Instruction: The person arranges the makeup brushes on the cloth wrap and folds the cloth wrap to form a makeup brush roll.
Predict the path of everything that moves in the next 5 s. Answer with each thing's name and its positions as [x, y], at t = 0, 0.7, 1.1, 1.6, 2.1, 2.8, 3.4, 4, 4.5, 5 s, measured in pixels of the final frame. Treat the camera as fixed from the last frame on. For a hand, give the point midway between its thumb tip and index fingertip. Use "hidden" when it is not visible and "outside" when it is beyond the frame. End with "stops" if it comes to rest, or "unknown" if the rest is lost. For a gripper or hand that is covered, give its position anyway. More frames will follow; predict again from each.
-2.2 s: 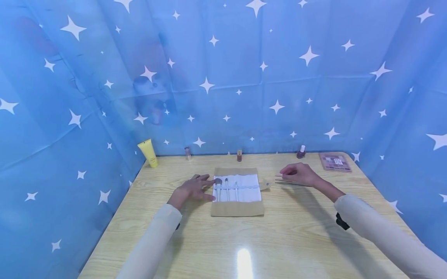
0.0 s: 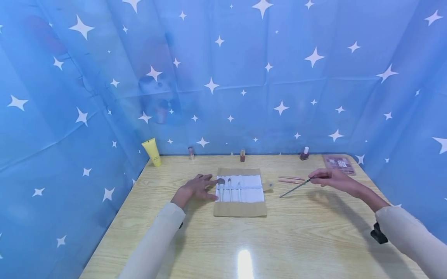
dark green makeup brush: [297, 187] [283, 175] [270, 172] [261, 173] [252, 171] [246, 168] [245, 169] [245, 181] [245, 185] [245, 187]
right hand: [318, 179] [299, 164] [284, 160] [270, 157] [261, 157] [254, 154] [252, 156] [251, 166] [249, 172] [250, 175]

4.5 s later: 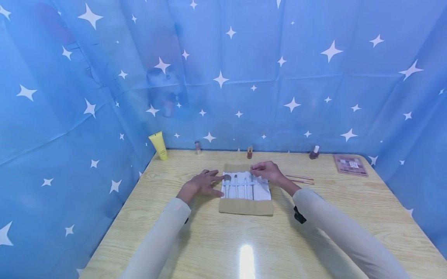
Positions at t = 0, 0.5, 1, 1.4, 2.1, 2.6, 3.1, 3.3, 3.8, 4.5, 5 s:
right hand: [257, 170] [257, 173] [258, 180] [260, 181] [271, 180] [288, 177] [307, 178] [312, 179] [315, 183] [316, 185] [315, 175]

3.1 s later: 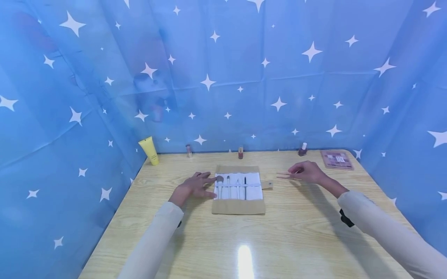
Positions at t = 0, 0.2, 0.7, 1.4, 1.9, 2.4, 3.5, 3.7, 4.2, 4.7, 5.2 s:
pink makeup brush: [288, 178] [288, 178] [288, 178] [290, 180] [289, 174] [288, 166] [268, 166] [264, 166] [256, 170] [250, 174] [250, 174]
right hand: [296, 175] [300, 175] [304, 179] [304, 181] [303, 171] [298, 164] [276, 157] [272, 158] [262, 161] [256, 165] [255, 166]

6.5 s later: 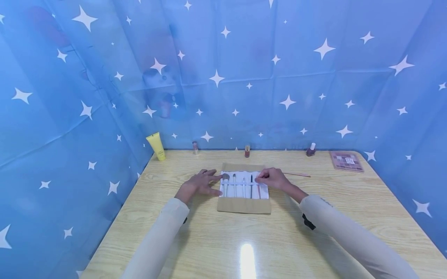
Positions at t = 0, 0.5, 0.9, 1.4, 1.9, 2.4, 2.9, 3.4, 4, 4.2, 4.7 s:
pink makeup brush: [297, 174] [297, 174] [297, 174] [297, 174] [297, 174] [297, 174] [297, 174] [299, 174] [301, 169] [301, 168] [295, 164]
right hand: [263, 181] [264, 181] [268, 180] [278, 175] [293, 170] [306, 172] [311, 175] [312, 176] [311, 167] [309, 164] [303, 161]

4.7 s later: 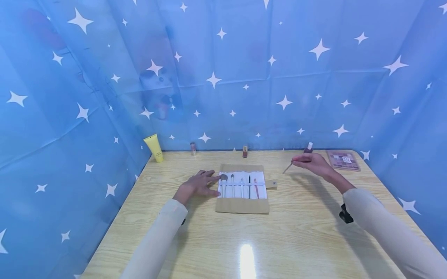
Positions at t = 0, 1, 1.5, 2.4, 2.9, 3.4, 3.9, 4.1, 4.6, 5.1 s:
pink makeup brush: [291, 164] [269, 166] [263, 169] [260, 177] [261, 186] [261, 188] [260, 188] [261, 188] [261, 188] [260, 179]
right hand: [300, 161] [278, 158] [271, 160] [265, 168] [267, 178] [266, 180] [268, 182] [270, 182] [273, 177] [261, 199]

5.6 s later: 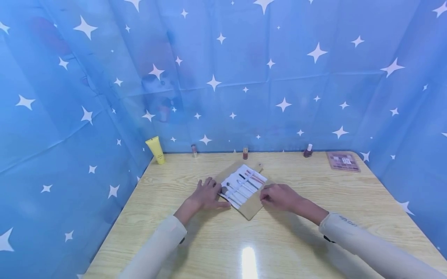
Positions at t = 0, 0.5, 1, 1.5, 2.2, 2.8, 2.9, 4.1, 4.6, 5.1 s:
beige cloth brush wrap: [242, 188] [249, 191] [250, 193] [249, 193] [247, 196] stops
dark green makeup brush: [248, 181] [250, 183] [251, 186] [251, 188] [249, 194] [248, 195] [248, 195] hidden hidden hidden
pink makeup brush: [254, 179] [253, 178] [252, 180] [252, 183] [251, 189] [250, 188] [250, 188] hidden hidden hidden
pink makeup brush: [256, 177] [253, 176] [252, 177] [252, 179] [251, 186] [250, 185] [250, 185] hidden hidden hidden
left hand: [230, 199] [236, 213] [238, 216] [235, 211] [234, 204] [234, 200] [234, 199] [239, 198] [237, 193] [238, 193]
right hand: [269, 201] [280, 192] [277, 200] [274, 208] [271, 198] [271, 197] [270, 196] [270, 200] [273, 197] [264, 196]

